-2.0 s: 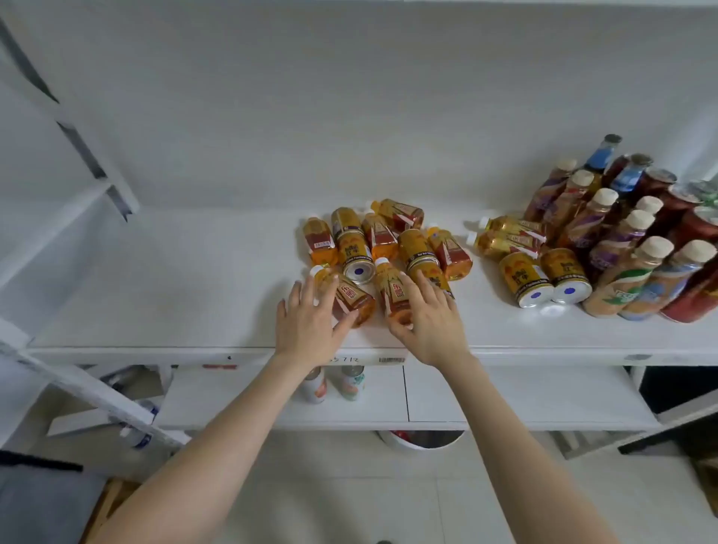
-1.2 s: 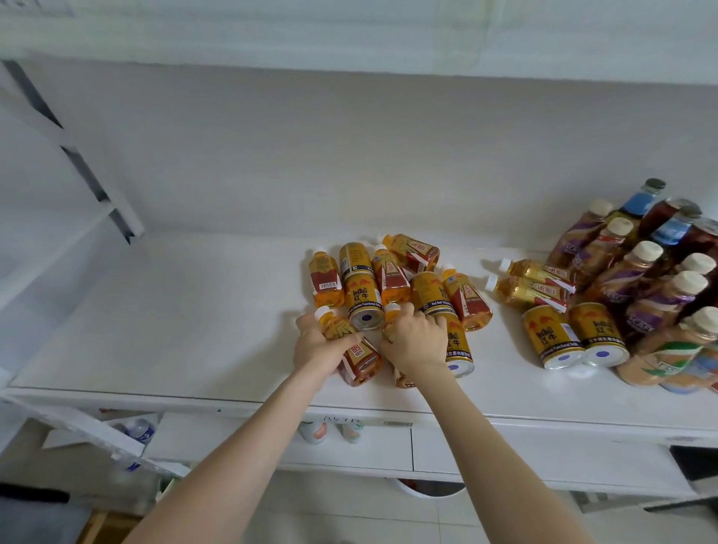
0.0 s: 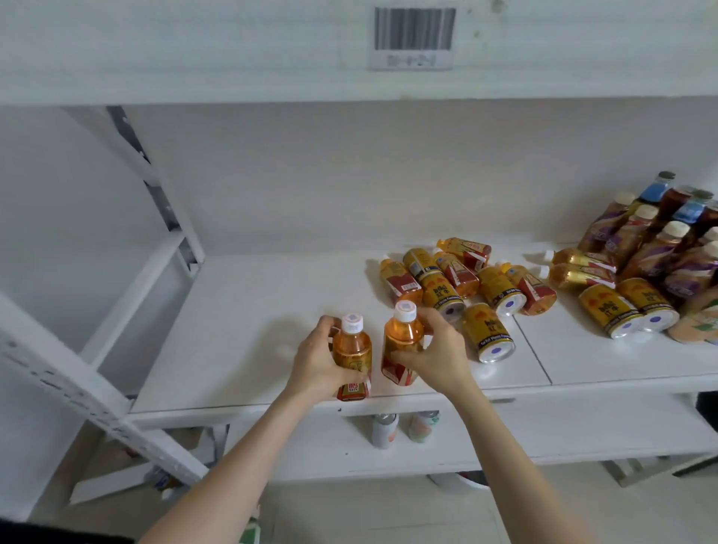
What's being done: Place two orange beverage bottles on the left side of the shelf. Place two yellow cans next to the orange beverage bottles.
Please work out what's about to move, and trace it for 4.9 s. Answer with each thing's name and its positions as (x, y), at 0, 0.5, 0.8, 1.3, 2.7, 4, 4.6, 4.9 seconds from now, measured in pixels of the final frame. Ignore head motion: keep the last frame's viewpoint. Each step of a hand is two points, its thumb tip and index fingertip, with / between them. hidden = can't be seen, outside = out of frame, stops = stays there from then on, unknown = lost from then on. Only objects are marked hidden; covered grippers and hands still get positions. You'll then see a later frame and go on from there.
orange beverage bottle: (352, 358) (238, 345) (208, 332) (214, 286) (223, 273) stops
orange beverage bottle: (403, 342) (285, 329) (250, 320) (254, 284) (254, 270) stops
yellow can: (487, 333) (487, 333) (487, 333) (487, 333) (487, 333) (487, 333) (489, 340) (471, 339)
yellow can: (501, 290) (501, 290) (501, 290) (501, 290) (501, 290) (501, 290) (491, 280) (491, 282)
left hand: (370, 379)/(344, 334) (249, 361)/(237, 318) (220, 346)/(208, 311) (224, 297)/(213, 269) (244, 339)/(235, 293) (527, 327)/(493, 297) (531, 315)/(503, 301) (516, 316)/(481, 301)
right hand: (394, 353)/(407, 314) (274, 340)/(290, 306) (237, 332)/(256, 299) (246, 294)/(254, 264) (292, 344)/(318, 307) (541, 304)/(546, 278) (486, 291)/(494, 265) (478, 288)/(496, 264)

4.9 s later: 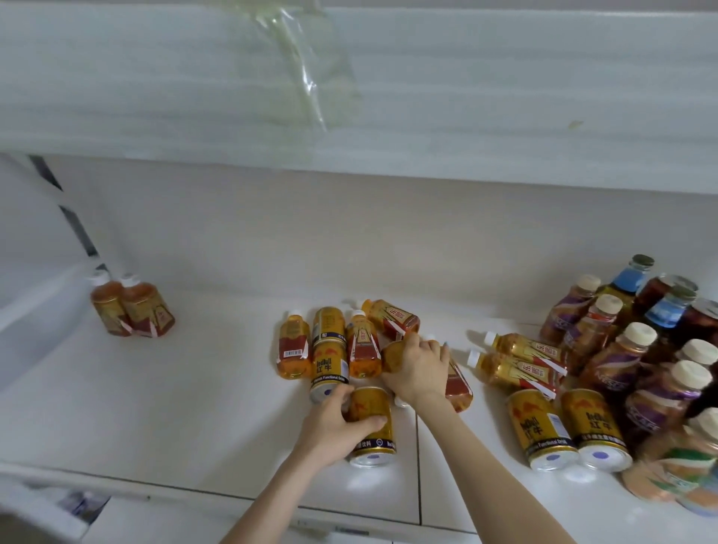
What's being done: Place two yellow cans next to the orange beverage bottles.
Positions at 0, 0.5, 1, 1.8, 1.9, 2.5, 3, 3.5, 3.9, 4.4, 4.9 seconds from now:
yellow can: (370, 426) (367, 427) (364, 439) (255, 424) (235, 420) (177, 364) (162, 344) (177, 322) (181, 316) (175, 316) (175, 318)
yellow can: (397, 361) (416, 398) (436, 432) (321, 429) (297, 420) (223, 369) (203, 346) (214, 325) (218, 320) (211, 318) (210, 319)
left hand: (387, 416)/(364, 385) (377, 447)/(352, 380) (375, 476)/(357, 409) (246, 466)/(243, 402) (224, 462)/(222, 399) (164, 393)/(163, 347) (153, 367)/(155, 326) (174, 338)/(161, 342) (179, 330)/(168, 335) (170, 342)/(174, 324) (131, 393)/(149, 348)
right hand: (375, 367)/(410, 339) (396, 407)/(435, 359) (411, 453)/(446, 407) (288, 447)/(329, 404) (263, 441)/(304, 396) (194, 384)/(224, 347) (177, 361)/(207, 327) (196, 341)/(216, 306) (200, 334)/(219, 301) (184, 337)/(221, 300) (179, 398)/(216, 351)

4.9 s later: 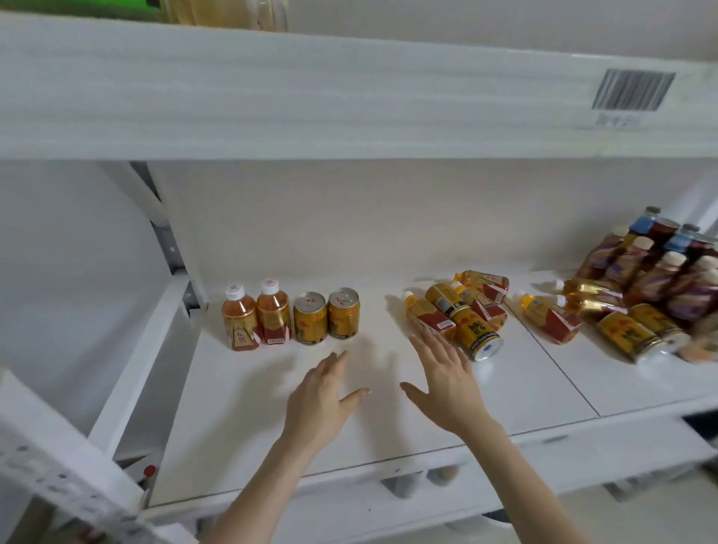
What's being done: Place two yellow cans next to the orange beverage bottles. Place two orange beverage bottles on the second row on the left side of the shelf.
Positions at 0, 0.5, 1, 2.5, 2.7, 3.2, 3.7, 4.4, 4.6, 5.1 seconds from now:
orange beverage bottle: (482, 306) (482, 306) (482, 306) (487, 309) (488, 309) (508, 295) (541, 339) (532, 370) (506, 383) (412, 394)
orange beverage bottle: (484, 284) (484, 284) (484, 284) (482, 287) (490, 286) (523, 265) (574, 318) (579, 361) (567, 372) (482, 381)
left hand: (367, 383)/(345, 343) (465, 400)/(437, 358) (547, 386)/(514, 356) (496, 297)/(472, 290) (497, 299)/(473, 294) (531, 298)/(499, 296) (560, 357)/(534, 337) (551, 390)/(520, 350) (526, 411)/(500, 365) (426, 428)/(406, 376)
right hand: (400, 378)/(413, 331) (494, 382)/(502, 337) (560, 369)/(558, 327) (486, 291)/(484, 280) (493, 292)/(493, 284) (530, 279)/(521, 265) (577, 345)/(576, 316) (579, 385)/(574, 349) (568, 399)/(559, 361) (473, 413)/(480, 368)

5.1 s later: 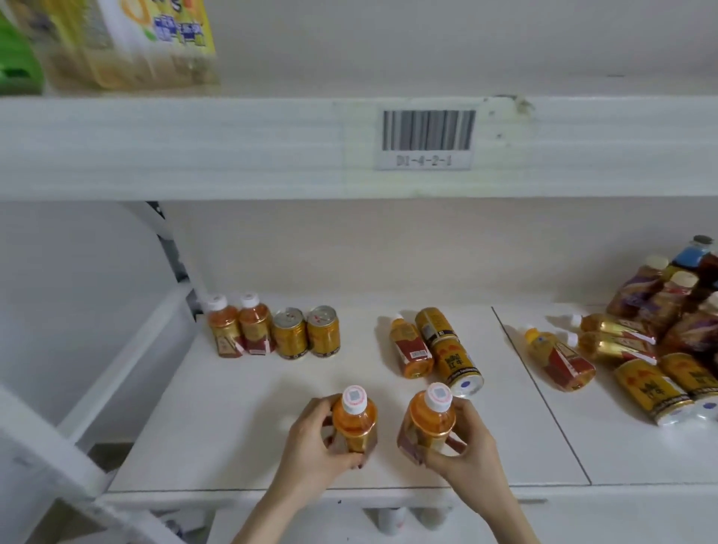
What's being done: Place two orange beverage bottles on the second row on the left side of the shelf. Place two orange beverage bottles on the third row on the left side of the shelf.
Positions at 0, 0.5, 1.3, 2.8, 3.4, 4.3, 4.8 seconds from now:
orange beverage bottle: (355, 424) (236, 409) (216, 352) stops
orange beverage bottle: (427, 422) (291, 409) (252, 351) stops
orange beverage bottle: (411, 347) (411, 347) (411, 347) (411, 347) (411, 347) (412, 344) (397, 350)
orange beverage bottle: (559, 359) (559, 359) (559, 359) (559, 359) (559, 359) (550, 357) (540, 355)
left hand: (364, 463)/(351, 405) (242, 442)/(231, 388) (228, 375)/(210, 348) (270, 432)/(259, 374) (415, 435)/(394, 384) (454, 354)/(423, 323) (422, 344)/(395, 327)
right hand: (412, 455)/(430, 407) (277, 438)/(301, 396) (249, 369)/(265, 341) (321, 433)/(345, 381) (459, 450)/(472, 395) (560, 366)/(565, 333) (545, 356)/(550, 334)

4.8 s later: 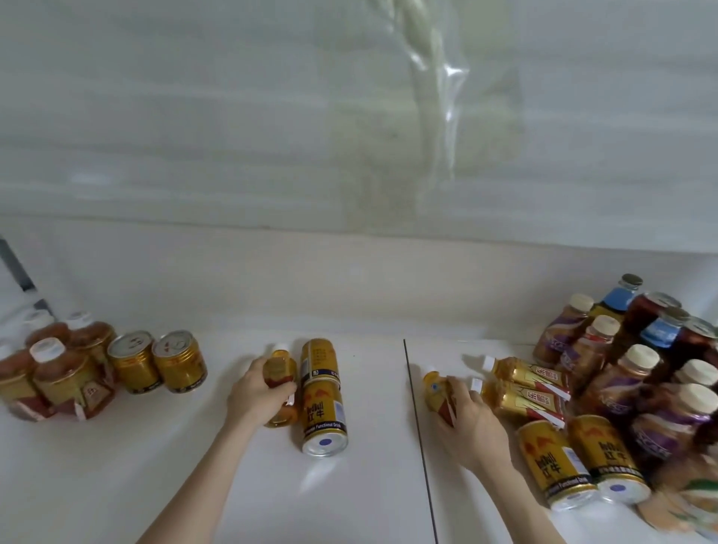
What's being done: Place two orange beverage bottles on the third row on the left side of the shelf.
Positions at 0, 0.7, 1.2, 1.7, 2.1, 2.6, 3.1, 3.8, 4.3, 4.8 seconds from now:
orange beverage bottle: (279, 385) (274, 420) (302, 477) (273, 499) (143, 532) (1, 507) outside outside outside outside
orange beverage bottle: (442, 402) (446, 425) (452, 459) (401, 484) (269, 528) (97, 503) outside (39, 418) (33, 417) (33, 417)
left hand: (295, 383)/(272, 359) (299, 455)/(265, 404) (328, 523)/(295, 454) outside/(263, 481) outside/(128, 510) outside outside outside outside outside
right hand: (433, 407)/(447, 380) (433, 451)/(455, 408) (433, 487)/(467, 442) (377, 528)/(412, 471) outside/(265, 513) outside/(84, 484) outside (5, 443)/(51, 394) (15, 466)/(63, 404) (39, 531)/(115, 459)

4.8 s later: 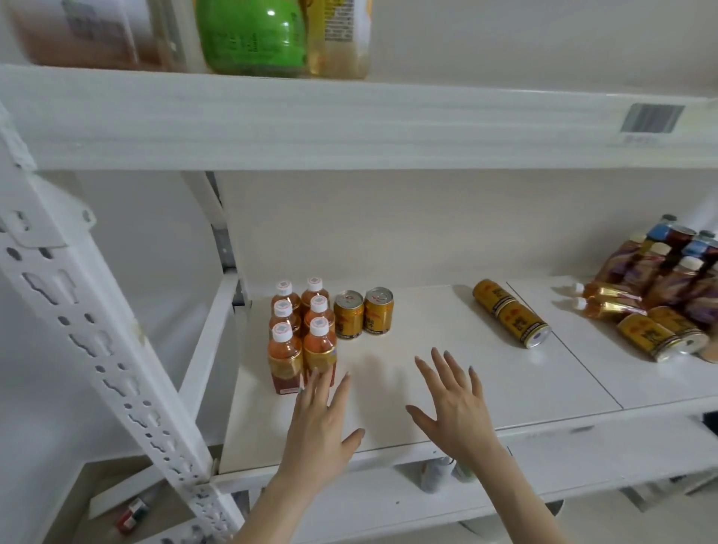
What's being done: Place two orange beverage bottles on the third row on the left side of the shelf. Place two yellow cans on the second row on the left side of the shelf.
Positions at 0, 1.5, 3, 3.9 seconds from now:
yellow can: (494, 297) (494, 297) (527, 327) (472, 378)
yellow can: (523, 323) (523, 323) (605, 319) (557, 365)
left hand: (365, 424)/(348, 368) (536, 303)/(508, 287) (551, 344)/(521, 315) (496, 404)/(465, 358)
right hand: (408, 402)/(420, 361) (564, 320)/(558, 299) (576, 349)/(580, 318) (523, 392)/(533, 353)

